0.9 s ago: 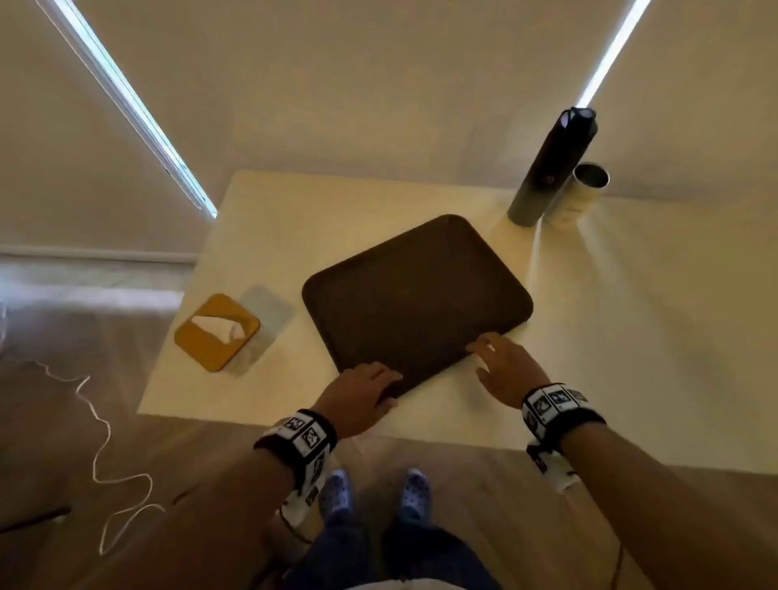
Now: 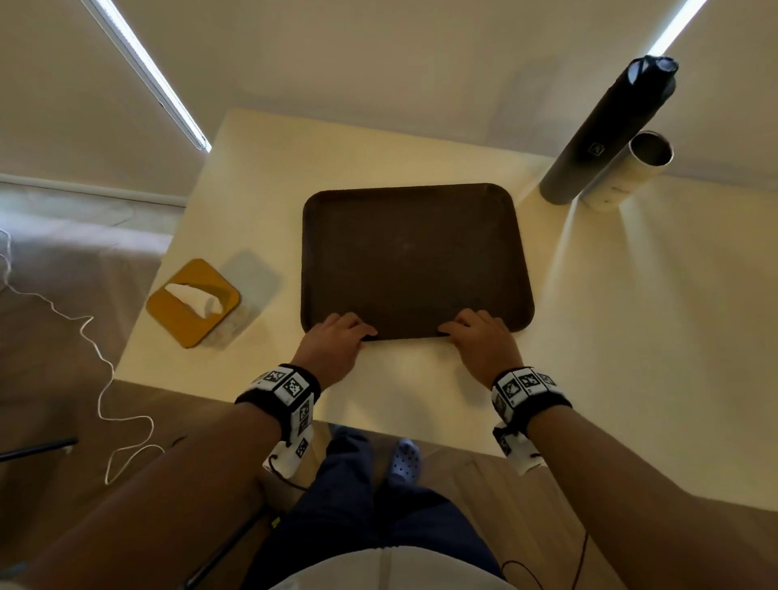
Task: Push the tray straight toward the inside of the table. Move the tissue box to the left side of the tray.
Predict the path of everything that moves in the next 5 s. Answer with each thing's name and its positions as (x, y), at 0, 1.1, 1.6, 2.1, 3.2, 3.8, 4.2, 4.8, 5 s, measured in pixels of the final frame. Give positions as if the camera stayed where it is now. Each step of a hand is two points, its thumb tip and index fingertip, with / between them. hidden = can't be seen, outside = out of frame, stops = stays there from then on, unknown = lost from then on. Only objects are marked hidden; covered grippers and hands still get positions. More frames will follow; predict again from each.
dark brown tray: (415, 260) (411, 202) (412, 207) (412, 206) (418, 204) stops
tissue box with yellow lid: (194, 303) (194, 303) (194, 303) (194, 303) (194, 303) (196, 304) (217, 233) (250, 143) (252, 141)
left hand: (362, 340)/(373, 329) (349, 256)/(356, 252) (349, 263)/(358, 258) (348, 263)/(357, 258) (172, 292)/(170, 273) (164, 338)/(164, 285) (187, 263)/(187, 216) (226, 167)/(219, 125) (228, 165)/(221, 125)
right hand: (455, 341)/(444, 330) (425, 274)/(422, 264) (427, 280)/(424, 271) (425, 280)/(422, 271) (243, 318)/(243, 275) (196, 343)/(221, 274) (211, 271)/(238, 214) (248, 170)/(276, 123) (250, 168)/(278, 122)

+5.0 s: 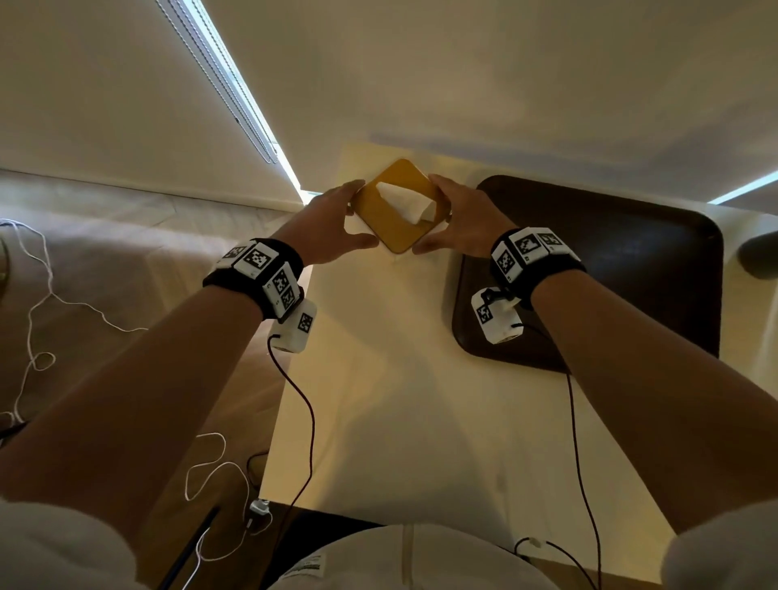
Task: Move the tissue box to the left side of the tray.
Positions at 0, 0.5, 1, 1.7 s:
tissue box with yellow lid: (400, 206) (401, 206) (394, 195) (399, 190)
left hand: (378, 242)/(361, 183) (360, 216)/(354, 187) (362, 222)/(356, 202) (367, 222)/(361, 200)
right hand: (412, 253)/(433, 179) (379, 266)/(452, 217) (384, 246)/(429, 187) (402, 234)/(435, 179)

